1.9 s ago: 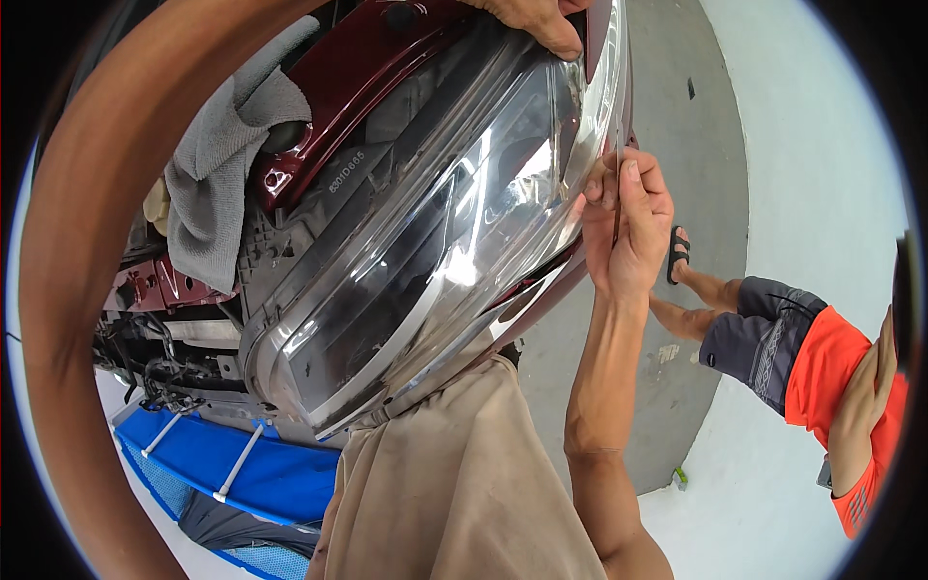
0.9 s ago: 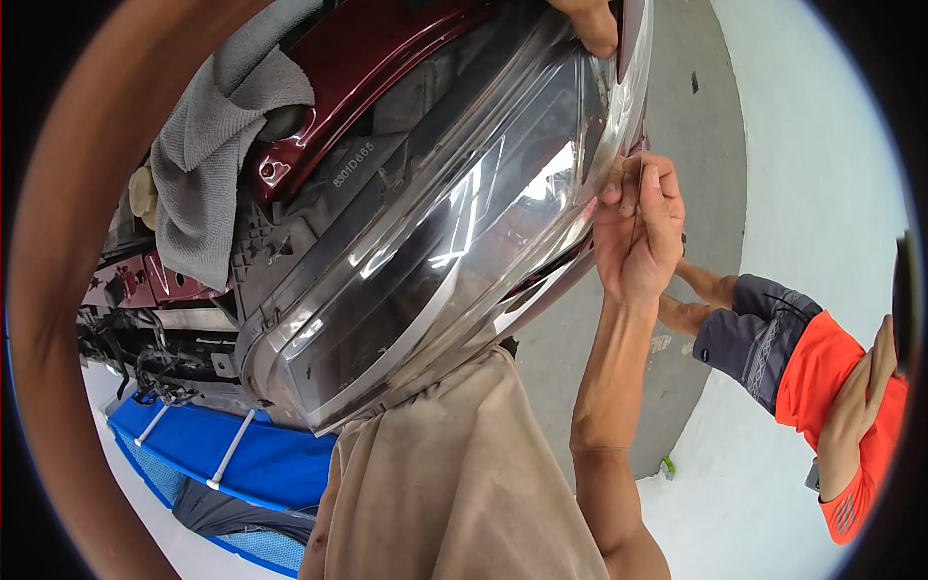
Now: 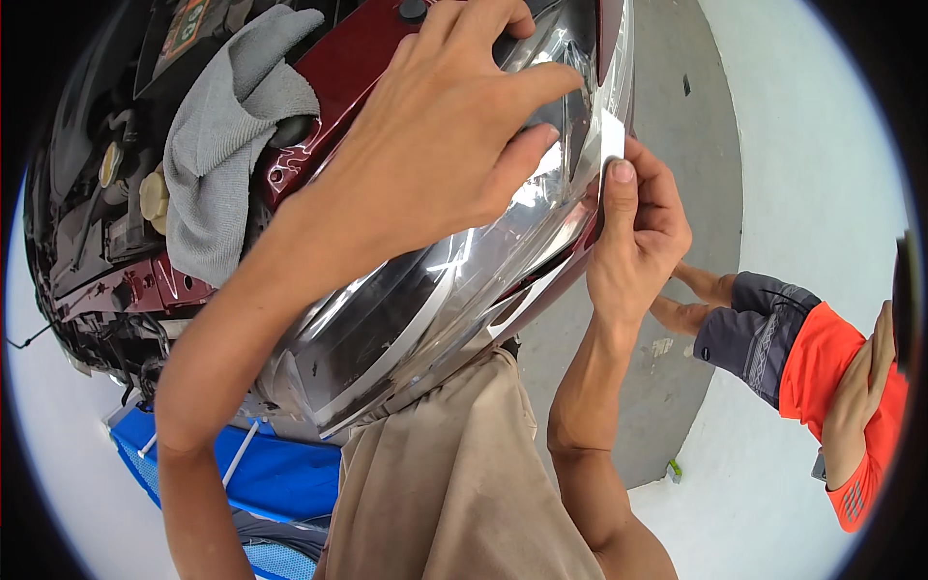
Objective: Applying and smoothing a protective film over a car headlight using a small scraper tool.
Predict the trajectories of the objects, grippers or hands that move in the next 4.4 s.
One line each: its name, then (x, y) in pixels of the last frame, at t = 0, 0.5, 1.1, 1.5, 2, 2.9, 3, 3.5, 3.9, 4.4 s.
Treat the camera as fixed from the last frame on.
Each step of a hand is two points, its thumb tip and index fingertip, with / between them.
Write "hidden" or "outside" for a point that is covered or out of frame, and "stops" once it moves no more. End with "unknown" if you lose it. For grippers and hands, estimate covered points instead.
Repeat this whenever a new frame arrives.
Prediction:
small flat metal scraper blade: (612, 142) (617, 125) (591, 134) (594, 146) (596, 148) (601, 143) (605, 140) (610, 146) (612, 146) (602, 142)
left hand: (530, 123)/(564, 85) (543, 111)/(575, 73) (510, 170)/(570, 126) (502, 182)/(563, 138) (506, 186)/(566, 142) (510, 188)/(564, 138) (518, 187)/(571, 136) (515, 193)/(570, 123) (516, 187)/(571, 122) (533, 117)/(565, 97)
right hand: (618, 157)/(609, 148) (625, 141)/(626, 117) (601, 153)/(604, 127) (600, 168)/(609, 129) (602, 175)/(612, 139) (604, 173)/(616, 130) (620, 165)/(624, 129) (616, 161)/(619, 133) (617, 159)/(619, 130) (609, 156)/(614, 126)

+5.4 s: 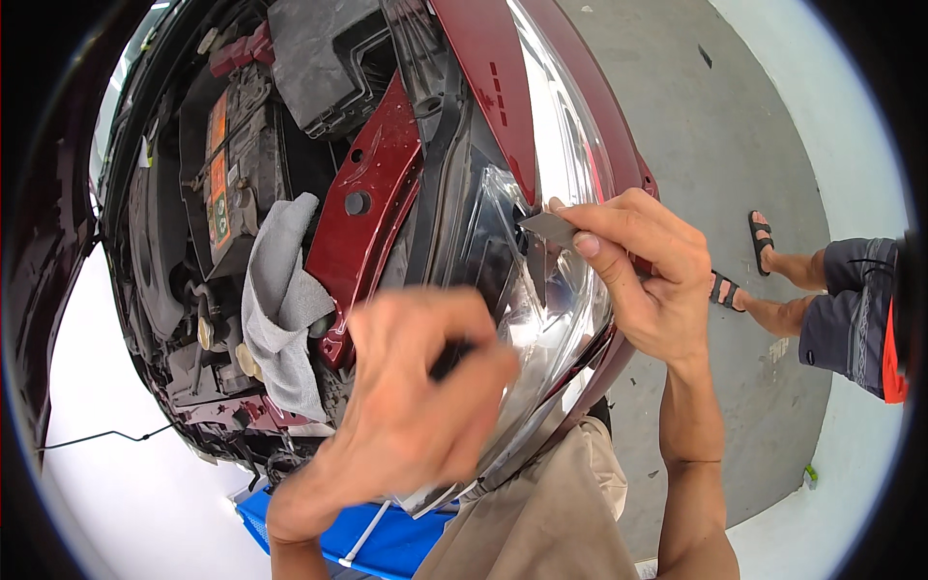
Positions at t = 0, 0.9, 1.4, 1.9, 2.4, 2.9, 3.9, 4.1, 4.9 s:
small flat metal scraper blade: (552, 229) (608, 208) (567, 193) (566, 205) (569, 220) (574, 216) (561, 225) (557, 230) (552, 235)
left hand: (488, 387)/(492, 374) (550, 319)/(550, 288) (498, 210)/(482, 193) (469, 215)/(503, 204) (460, 240)/(509, 218) (452, 248)/(509, 224) (450, 232)/(504, 213) unknown
right hand: (579, 240)/(568, 214) (619, 215)/(612, 209) (588, 202)/(586, 184) (594, 213)/(581, 186) (589, 226)/(577, 207) (603, 225)/(588, 198) (586, 230)/(576, 209) (584, 235)/(570, 212) (578, 241)/(565, 219)

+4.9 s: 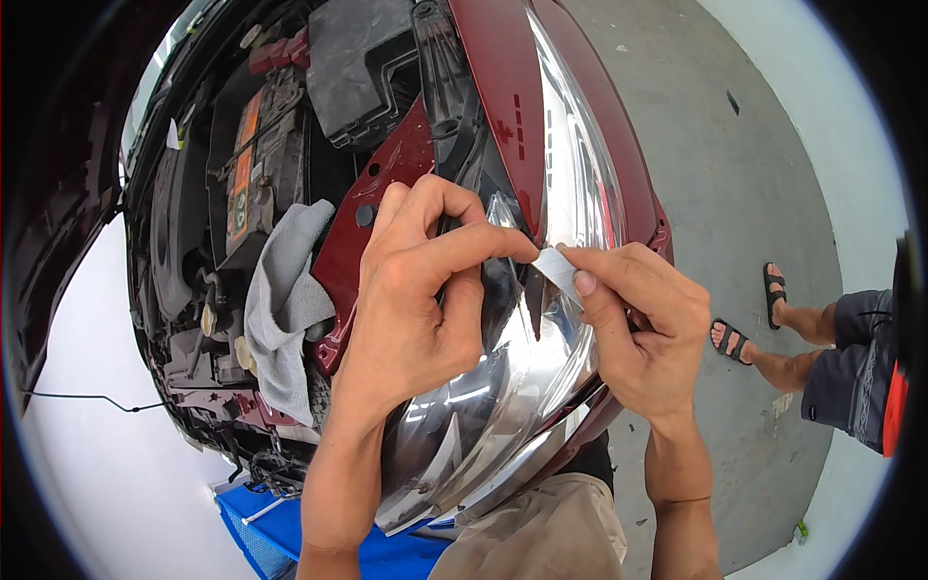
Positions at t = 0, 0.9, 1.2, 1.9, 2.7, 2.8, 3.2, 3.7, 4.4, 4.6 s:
small flat metal scraper blade: (558, 270) (556, 271) (560, 263) (562, 267) (565, 249) (561, 240) (579, 234) (579, 236) stops
left hand: (461, 259)/(518, 250) (456, 273)/(516, 251) (459, 258)/(515, 246) (458, 258)/(510, 249) (460, 241)/(515, 216) (459, 242)/(513, 217) (457, 237)/(506, 208) (463, 257)/(515, 232) (468, 253)/(523, 232) (469, 252)/(525, 231)
right hand: (585, 278)/(572, 254) (584, 276)/(571, 255) (588, 270)/(575, 249) (588, 270)/(575, 249) (593, 263)/(589, 245) (599, 255)/(585, 235) (610, 247)/(598, 221) (606, 247)/(598, 222) (599, 248)/(592, 226) (596, 248)/(591, 231)

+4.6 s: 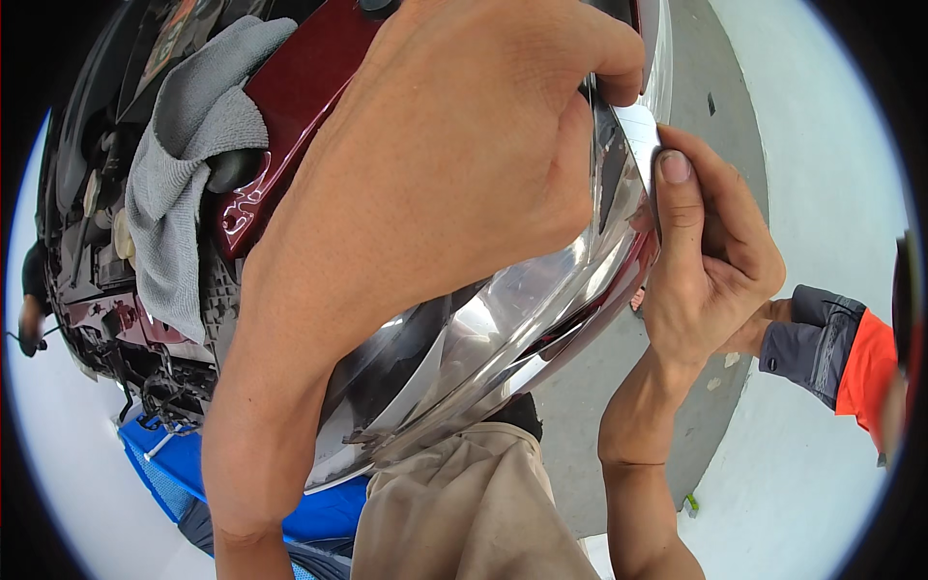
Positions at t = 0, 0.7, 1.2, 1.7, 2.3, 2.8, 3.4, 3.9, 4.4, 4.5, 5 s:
small flat metal scraper blade: (641, 136) (623, 145) (621, 143) (623, 147) (615, 170) (689, 233) (637, 159) (667, 205) (692, 201) (694, 199) (705, 212)
left hand: (542, 84)/(627, 89) (517, 93)/(594, 89) (517, 94)/(596, 86) (520, 97)/(601, 95) (513, 107)/(588, 111) (465, 220)/(560, 223) (561, 170)/(596, 118) (568, 123)/(540, 93) (568, 106)/(492, 92) (569, 106)/(488, 88) (563, 108)/(474, 86)
right hand: (665, 152)/(664, 133) (647, 163)/(647, 144) (654, 162)/(645, 135) (646, 162)/(644, 139) (635, 178)/(634, 158) (703, 238)/(690, 208) (672, 197)/(663, 170) (693, 237)/(678, 217) (716, 216)/(684, 200) (717, 215)/(687, 199) (725, 231)/(697, 216)

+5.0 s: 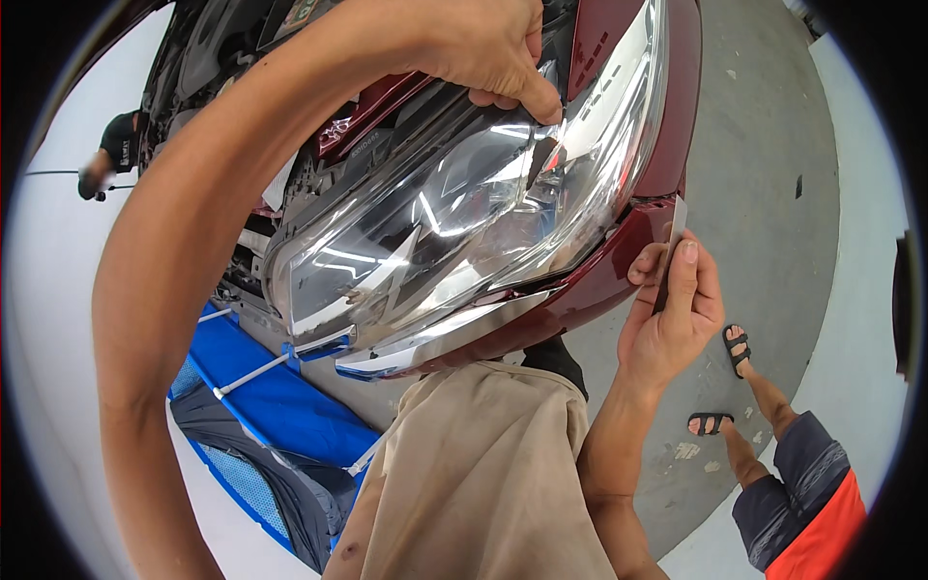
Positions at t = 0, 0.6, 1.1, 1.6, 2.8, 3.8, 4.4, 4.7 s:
small flat metal scraper blade: (677, 226) (641, 196) (577, 122) (572, 116) stops
left hand: (538, 113)/(484, 92) (539, 197)/(552, 82) (505, 109)/(539, 90) (504, 98)/(546, 80) (502, 102)/(543, 83) (478, 101)/(520, 83) stops
right hand: (693, 247)/(672, 230) (660, 218)/(648, 200) (596, 135)/(599, 122) (592, 130)/(595, 114) stops

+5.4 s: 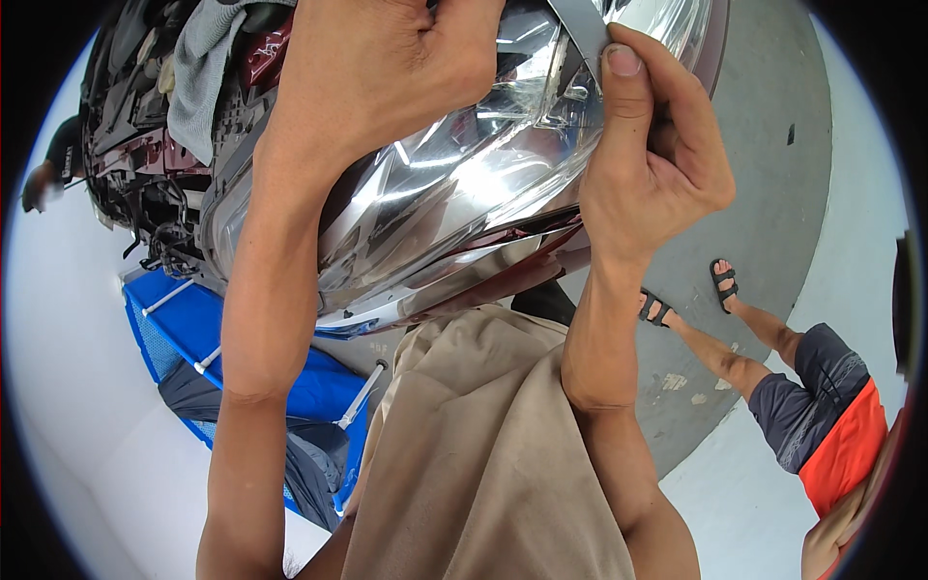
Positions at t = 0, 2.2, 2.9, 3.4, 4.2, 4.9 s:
small flat metal scraper blade: (584, 26) (638, 30) (630, 31) (634, 34) (607, 43) (582, 70)
left hand: outside outside outside (565, 5)/outside (528, 8)/outside outside/(584, 7)
right hand: (619, 48)/(622, 31) (658, 54)/(672, 32) (656, 52)/(665, 30) (656, 65)/(665, 41) (624, 79)/(642, 54) (589, 111)/(612, 85)

